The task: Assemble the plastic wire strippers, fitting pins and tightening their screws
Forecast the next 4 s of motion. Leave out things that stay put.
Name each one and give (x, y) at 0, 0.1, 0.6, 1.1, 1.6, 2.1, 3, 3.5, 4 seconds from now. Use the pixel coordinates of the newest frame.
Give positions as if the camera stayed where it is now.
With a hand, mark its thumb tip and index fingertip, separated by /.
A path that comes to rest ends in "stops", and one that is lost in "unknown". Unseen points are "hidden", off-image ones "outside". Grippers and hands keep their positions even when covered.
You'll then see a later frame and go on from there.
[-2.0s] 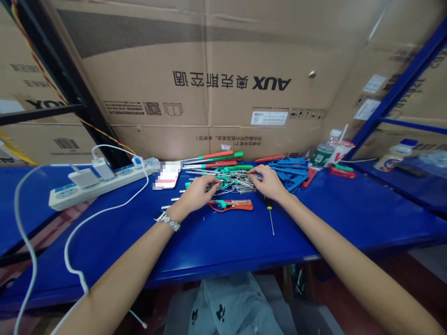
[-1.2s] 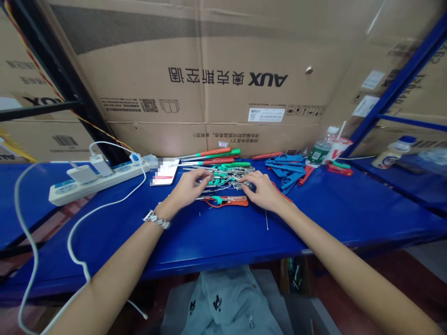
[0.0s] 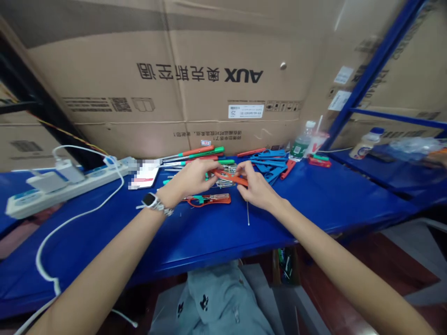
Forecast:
orange tool body with metal tube and green trigger: (208, 199) (208, 199) (208, 199) (198, 200) (201, 201) (202, 201) (203, 198) (206, 199) (205, 202)
orange plastic handle cover: (231, 178) (214, 183) (207, 186) (196, 200) (199, 200) (200, 201) (203, 193) (205, 196) (204, 199)
left hand: (217, 177)/(225, 172) (198, 183)/(208, 181) (178, 199)/(186, 189) (179, 201)/(188, 201) (176, 201)/(185, 203) (179, 201)/(185, 204) (186, 202)/(192, 202) (187, 202)/(194, 202) (186, 203)/(189, 191)
right hand: (241, 186)/(232, 174) (227, 190)/(214, 180) (204, 194)/(204, 185) (198, 207)/(201, 200) (200, 206)/(203, 203) (198, 207)/(201, 201) (202, 200)/(204, 191) (204, 203)/(201, 192) (206, 207)/(202, 196)

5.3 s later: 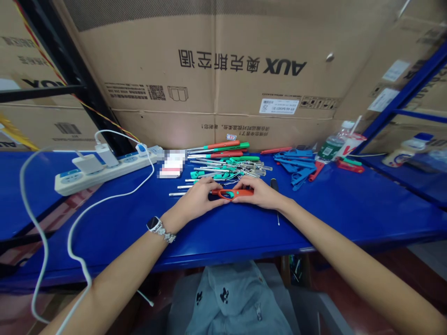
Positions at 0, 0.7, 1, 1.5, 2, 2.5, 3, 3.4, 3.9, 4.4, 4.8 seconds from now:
orange tool body with metal tube and green trigger: (228, 195) (227, 196) (228, 196) (229, 197) (220, 192) (225, 173) (228, 170) (228, 173) (226, 175) (196, 166) (193, 173)
left hand: (228, 201)/(224, 193) (229, 202)/(224, 194) (230, 203)/(226, 194) (228, 202)/(226, 194) (226, 200)/(224, 192) (227, 168)/(222, 185) (231, 142)/(232, 160) (222, 138)/(225, 161) (223, 135)/(224, 164) (208, 159)/(199, 172) (200, 170)/(197, 178)
right hand: (233, 201)/(233, 193) (232, 202)/(234, 194) (232, 203)/(235, 196) (232, 204)/(235, 196) (223, 190)/(230, 190) (231, 172)/(236, 184) (231, 167)/(227, 193) (229, 167)/(235, 194) (226, 172)/(231, 193) (226, 178)/(229, 185) (201, 185)/(203, 183)

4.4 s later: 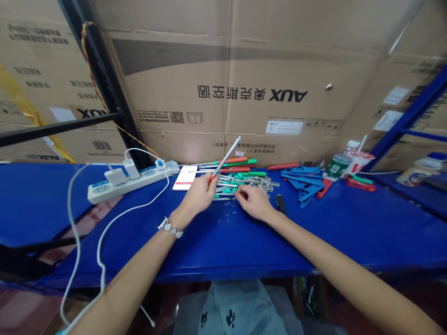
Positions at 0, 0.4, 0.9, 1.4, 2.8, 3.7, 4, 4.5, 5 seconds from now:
orange tool body with metal tube and green trigger: (209, 181) (205, 187) (207, 193) (208, 200) (221, 188) (225, 189) (232, 188) (263, 187) (258, 195)
green plastic collar: hidden hidden hidden (265, 179) hidden (243, 181) (252, 176) (260, 166) (250, 177)
left hand: (219, 175)/(211, 186) (211, 185)/(209, 192) (221, 190)/(217, 194) (224, 196)/(218, 200) (225, 197)/(224, 183) (217, 196)/(216, 196) (226, 197)/(223, 197) (232, 225)/(216, 223) (240, 206)/(225, 204)
right hand: (235, 193)/(238, 200) (211, 198)/(213, 196) (251, 172)/(251, 177) (265, 171)/(268, 179) (221, 183)/(227, 189) (244, 174)/(249, 179) (242, 174)/(242, 182) (259, 174)/(258, 188) (249, 189)/(253, 198)

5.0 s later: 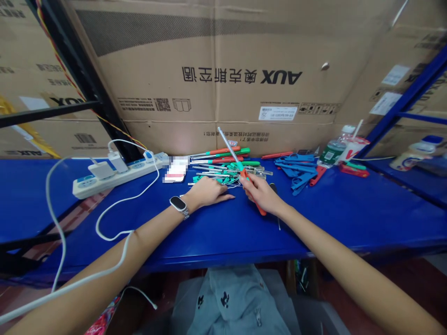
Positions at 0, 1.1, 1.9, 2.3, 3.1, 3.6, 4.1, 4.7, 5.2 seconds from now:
orange tool body with metal tube and green trigger: (249, 184) (230, 209) (230, 209) (230, 209) (219, 206) stops
green plastic collar: (240, 167) hidden (204, 207) (204, 207) (194, 215) (192, 214) (191, 212) hidden hidden
black and yellow screwdriver: (277, 207) (277, 201) (249, 177) (231, 170) (241, 166) (239, 169) (237, 172) (241, 168) (247, 166)
left hand: (232, 196)/(217, 195) (231, 201)/(220, 211) (247, 192)/(239, 199) (231, 188)/(228, 194) (227, 210)/(225, 209) (224, 211)/(225, 203) (220, 194)/(219, 197) (228, 191)/(223, 196) (224, 190)/(226, 189)
right hand: (239, 178)/(244, 188) (261, 188)/(260, 183) (240, 169)/(244, 165) (220, 169)/(230, 173) (230, 160)/(235, 172) (227, 170)/(233, 182) (226, 172)/(232, 183) (231, 164)/(234, 176) (234, 162)/(236, 172)

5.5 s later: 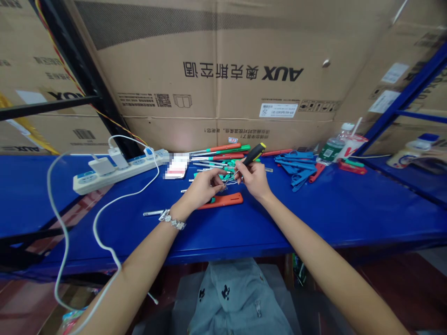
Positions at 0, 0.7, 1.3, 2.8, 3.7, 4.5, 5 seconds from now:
black and yellow screwdriver: (249, 160) (247, 160) (248, 161) (239, 167) (236, 167) stops
left hand: (225, 187)/(229, 177) (226, 188)/(230, 180) (234, 204)/(228, 200) (228, 203)/(221, 198) (230, 186)/(226, 179) (243, 153)/(246, 149) (241, 151)/(245, 156)
right hand: (234, 159)/(236, 169) (233, 160)/(235, 172) (235, 160)/(237, 173) (223, 174)/(232, 180) (221, 173)/(230, 181) (225, 172)/(233, 177) (227, 172)/(229, 174)

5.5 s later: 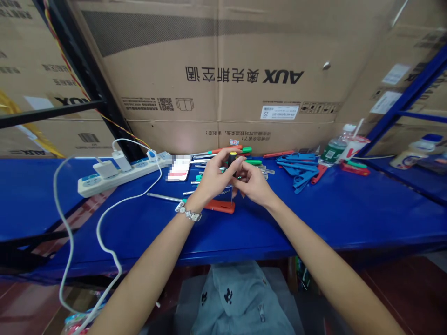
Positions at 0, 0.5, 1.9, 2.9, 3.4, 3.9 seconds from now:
orange tool body with metal tube and green trigger: (210, 205) (217, 204) (215, 203) (216, 203) (219, 198) (218, 204)
black and yellow screwdriver: (233, 169) (241, 172) (243, 172) (245, 172) (240, 172) (243, 173)
left hand: (242, 159)/(241, 153) (236, 209)/(234, 203) (236, 207)/(232, 202) (258, 158)/(253, 163) (227, 183)/(232, 179) (237, 208)/(232, 202)
right hand: (223, 180)/(237, 177) (229, 178)/(235, 174) (232, 178)/(235, 176) stops

